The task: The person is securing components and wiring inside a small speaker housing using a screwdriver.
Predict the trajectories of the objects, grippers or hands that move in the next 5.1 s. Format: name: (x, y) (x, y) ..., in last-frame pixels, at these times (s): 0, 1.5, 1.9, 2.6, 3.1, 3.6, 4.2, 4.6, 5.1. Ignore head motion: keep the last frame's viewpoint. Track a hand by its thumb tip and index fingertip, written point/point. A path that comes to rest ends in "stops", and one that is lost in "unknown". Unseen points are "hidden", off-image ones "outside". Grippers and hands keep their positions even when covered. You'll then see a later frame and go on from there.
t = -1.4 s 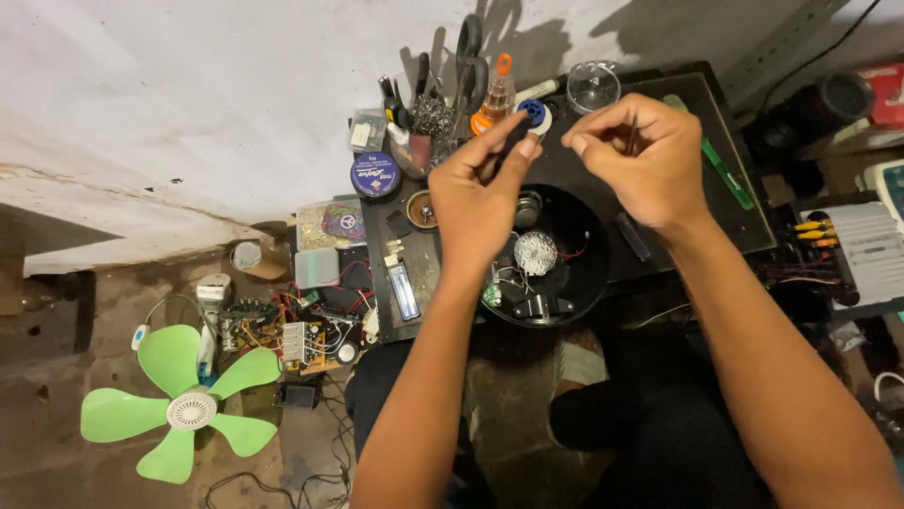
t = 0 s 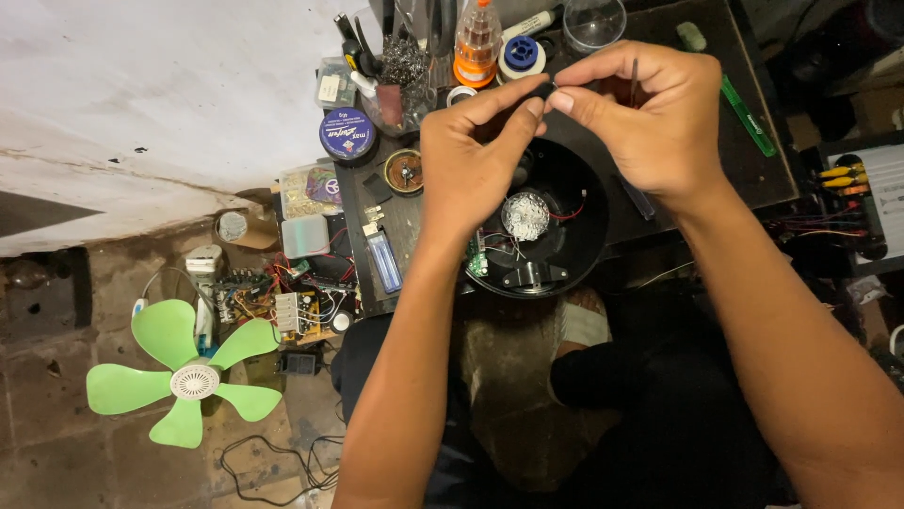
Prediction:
small black plastic bracket: (540, 95) (534, 96) (539, 90) (542, 91) (552, 89) (556, 87) (560, 89) (559, 85) (547, 87)
left hand: (536, 104)/(541, 78) (544, 119)/(541, 70) (546, 122)/(539, 62) (548, 127)/(538, 62) (562, 130)/(543, 60) (568, 127)/(547, 59) (568, 128)/(552, 62) (566, 131)/(554, 66) (554, 102)/(539, 61)
right hand: (549, 94)/(562, 79) (552, 80)/(556, 70) (555, 70)/(557, 64) (558, 67)/(559, 64) (564, 53)/(567, 57) (569, 50)/(566, 56) (575, 48)/(580, 76) (572, 52)/(578, 87) (565, 54)/(550, 78)

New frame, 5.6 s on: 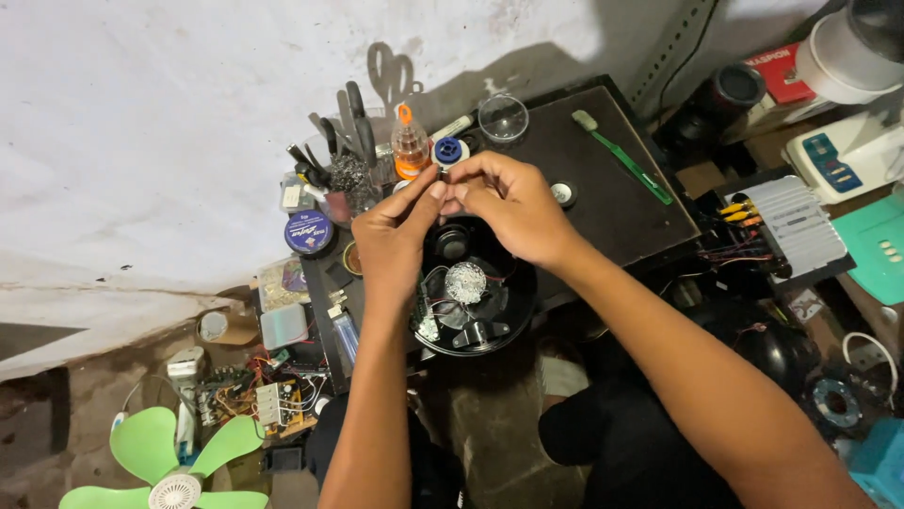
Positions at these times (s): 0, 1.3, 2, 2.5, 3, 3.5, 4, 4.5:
red-handled screwdriver: hidden (483, 186) (479, 185) (482, 182) (477, 184) (464, 194) (460, 198) (457, 202)
small black plastic bracket: (444, 184) (404, 202) (412, 203) (406, 202) (400, 200) (394, 198) (396, 206) (393, 209)
left hand: (440, 187)/(428, 165) (403, 185)/(401, 161) (411, 186)/(411, 163) (416, 188)/(410, 163) (414, 189)/(411, 164) (403, 190)/(395, 169) (409, 191)/(402, 174) (407, 191)/(402, 178)
right hand: (451, 192)/(438, 180) (480, 192)/(470, 181) (465, 187)/(457, 174) (470, 186)/(470, 177) (468, 181)/(464, 177) (449, 195)/(448, 181) (456, 203)/(457, 199) (452, 203)/(451, 213)

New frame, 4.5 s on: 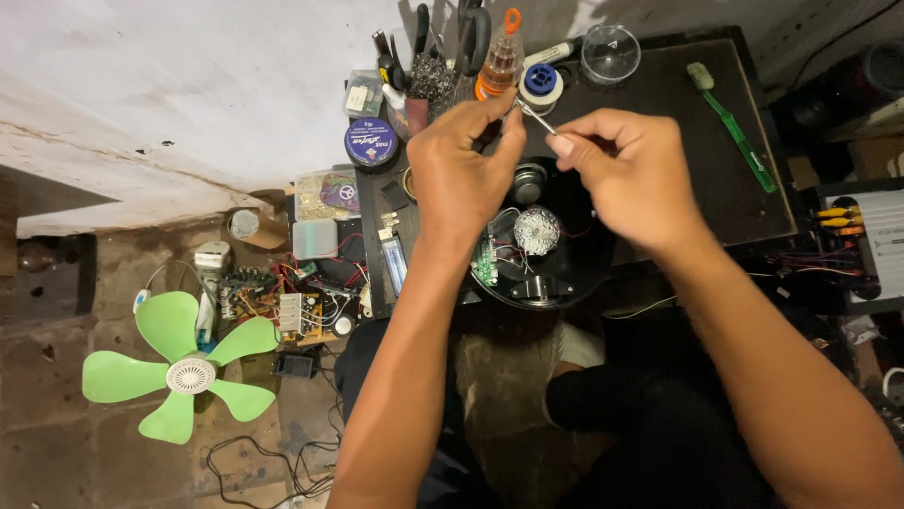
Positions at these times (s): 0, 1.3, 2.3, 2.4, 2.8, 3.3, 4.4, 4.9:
red-handled screwdriver: (562, 139) (567, 138) (569, 140) (568, 142) (564, 144) (586, 111) (658, 112) (626, 113)
small black plastic bracket: (493, 130) (499, 129) (500, 134) (500, 136) (500, 128) (514, 106) (557, 124) (555, 120)
left hand: (516, 112)/(513, 95) (521, 111)/(521, 92) (525, 115)/(526, 94) (526, 116)/(527, 94) (523, 111)/(514, 69) (532, 103)/(511, 72) (559, 134)/(561, 103) (556, 133)/(556, 108)
right hand: (556, 138)/(551, 150) (558, 137)/(555, 146) (557, 142)/(561, 152) (559, 138)/(557, 152) (559, 146)/(549, 144) (578, 121)/(570, 118) (636, 121)/(643, 112) (619, 122)/(621, 117)

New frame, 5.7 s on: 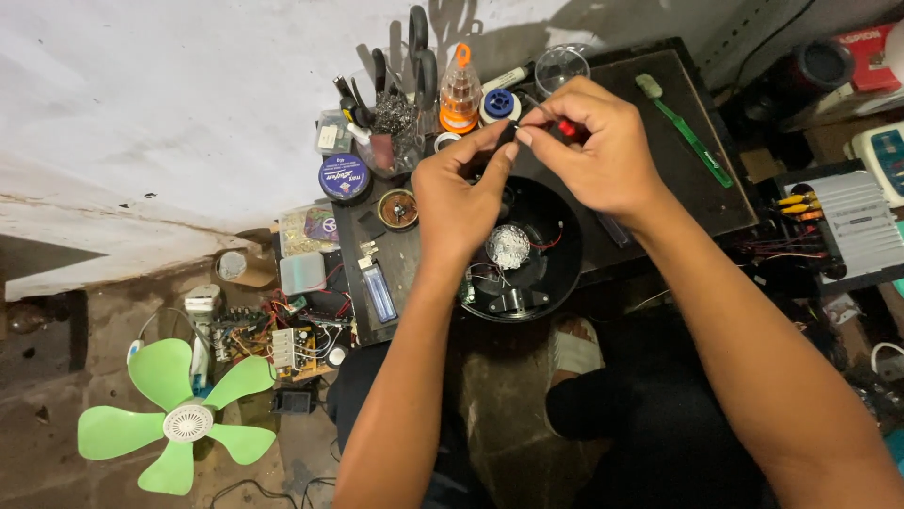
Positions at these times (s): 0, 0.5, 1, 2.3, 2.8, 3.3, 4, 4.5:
red-handled screwdriver: (566, 127) (565, 126) (556, 124) (552, 133) (549, 133) (538, 131) (545, 149) (549, 149)
small black plastic bracket: (500, 143) (500, 153) (497, 161) (468, 149) (465, 153) (467, 156) (474, 156) (474, 154)
left hand: (513, 146)/(508, 123) (521, 150)/(511, 120) (513, 148)/(505, 118) (494, 128)/(490, 111) stops
right hand: (523, 133)/(527, 125) (525, 126)/(528, 122) (519, 119)/(520, 124) (553, 139)/(535, 118) (550, 140)/(534, 117) (552, 139)/(529, 120) (542, 148)/(530, 141) (539, 146)/(538, 140)

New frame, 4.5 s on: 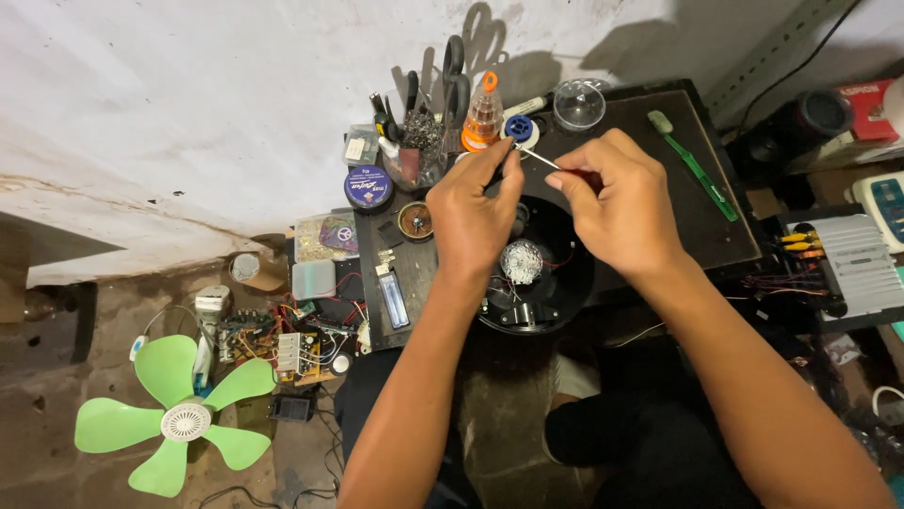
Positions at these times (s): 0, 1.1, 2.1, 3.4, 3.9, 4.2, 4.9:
red-handled screwdriver: (568, 173) (562, 178) (566, 189) (558, 183) (617, 179) (610, 177) (568, 204)
small black plastic bracket: (497, 173) (499, 176) (499, 181) (495, 177) (535, 165) (530, 175) (513, 204)
left hand: (516, 155)/(514, 136) (518, 154)/(518, 135) (521, 156)/(523, 138) (515, 161)/(519, 155) (538, 164)/(525, 194) (548, 182)/(547, 142) (496, 199)/(502, 189)
right hand: (558, 170)/(558, 163) (550, 184)/(554, 171) (555, 172)/(549, 180) (556, 181)/(543, 178) (552, 174)/(558, 141) (560, 168)/(560, 158) (531, 215)/(527, 200)

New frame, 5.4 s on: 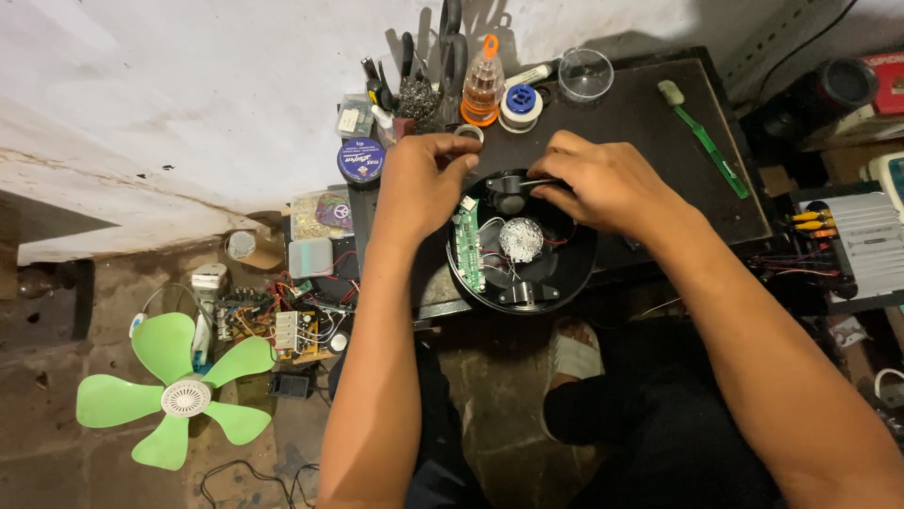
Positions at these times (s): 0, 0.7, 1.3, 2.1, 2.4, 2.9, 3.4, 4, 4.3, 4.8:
red-handled screwdriver: (548, 181) (538, 184) (550, 181) (615, 162) (611, 162) (612, 162) (605, 158) (598, 152) (586, 131) (563, 143)
small black plastic bracket: (506, 184) (507, 182) (514, 182) (517, 186) (520, 184) stops
left hand: (472, 156)/(481, 145) (509, 205)/(513, 178) (512, 204)/(513, 178) (518, 201)/(521, 178) (519, 200)/(522, 176) (519, 204)/(519, 180) stops
right hand: (540, 194)/(543, 176) (540, 192)/(552, 184) (534, 193)/(535, 176) (579, 168)/(575, 156) (575, 169)/(572, 157) (576, 170)/(573, 157) (578, 160)/(562, 140) (610, 157)/(572, 138) (571, 146)/(559, 145) (553, 157)/(551, 150)

